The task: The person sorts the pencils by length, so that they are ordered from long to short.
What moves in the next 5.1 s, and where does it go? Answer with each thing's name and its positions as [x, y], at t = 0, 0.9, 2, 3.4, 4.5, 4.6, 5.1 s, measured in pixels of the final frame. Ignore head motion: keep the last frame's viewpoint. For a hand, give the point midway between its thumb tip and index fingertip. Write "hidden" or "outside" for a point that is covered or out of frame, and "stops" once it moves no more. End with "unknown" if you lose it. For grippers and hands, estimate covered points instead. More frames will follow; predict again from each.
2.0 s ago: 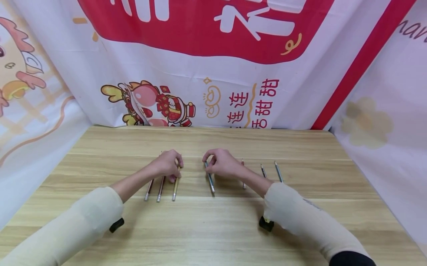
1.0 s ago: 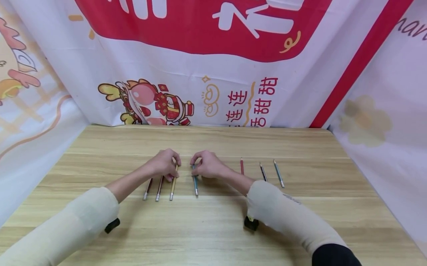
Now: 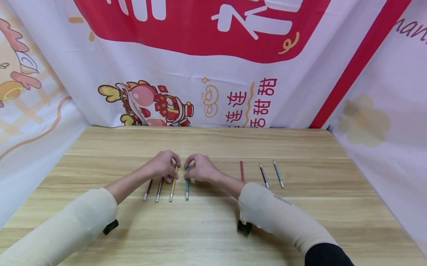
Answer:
left hand: [177, 172] [177, 171] [186, 167] [215, 168] [235, 172] [236, 172] [240, 172]
right hand: [182, 173] [182, 173] [199, 170] [228, 164] [246, 161] [247, 161] [253, 160]

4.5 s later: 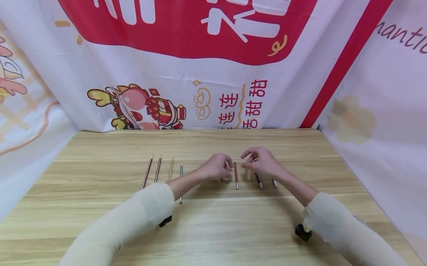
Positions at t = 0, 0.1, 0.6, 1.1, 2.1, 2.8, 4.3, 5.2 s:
short red pencil: [236, 174] [236, 174] [236, 174] [237, 175] [229, 178] [227, 178] [212, 171] [195, 174]
left hand: [229, 173] [230, 173] [234, 173] [236, 173] [228, 172] [228, 173] [216, 165] [198, 168]
right hand: [239, 162] [240, 162] [246, 161] [248, 161] [246, 163] [246, 163] [253, 161] [263, 165]

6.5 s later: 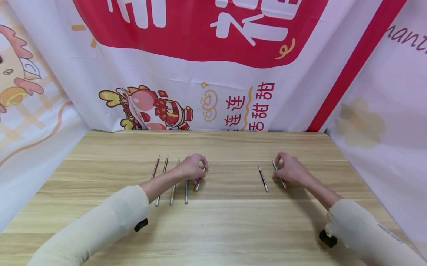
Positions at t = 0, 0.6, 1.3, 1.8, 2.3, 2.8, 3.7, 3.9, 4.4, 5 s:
short blue pencil: [280, 174] [269, 170] [250, 171] [238, 174] [228, 178] [219, 183] [211, 187] stops
left hand: [203, 173] [202, 175] [201, 180] stops
right hand: [271, 168] [261, 162] [243, 163] [232, 168] [222, 171] [213, 175] [204, 180] stops

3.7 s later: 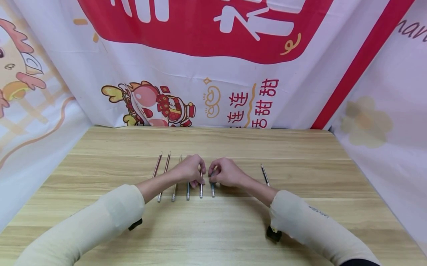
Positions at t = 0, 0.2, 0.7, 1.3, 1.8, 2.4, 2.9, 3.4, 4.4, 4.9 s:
left hand: [201, 179] [201, 179] [200, 180] [202, 179] [204, 177] [210, 178] stops
right hand: [206, 178] [205, 178] [205, 179] [208, 178] [220, 174] [240, 167] [255, 168] [262, 170] [258, 175] [258, 174]

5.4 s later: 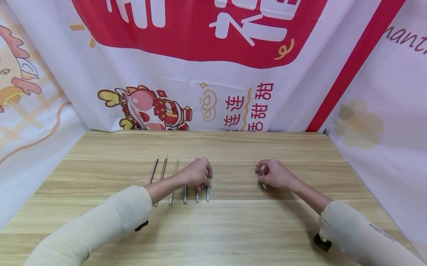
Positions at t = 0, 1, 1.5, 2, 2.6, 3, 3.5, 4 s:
short black pencil: [262, 179] [246, 181] [237, 182] [232, 183] [225, 185] [220, 187] [219, 189] [218, 189]
right hand: [253, 175] [241, 176] [232, 177] [226, 177] [219, 179] [215, 182] [213, 185] [212, 186]

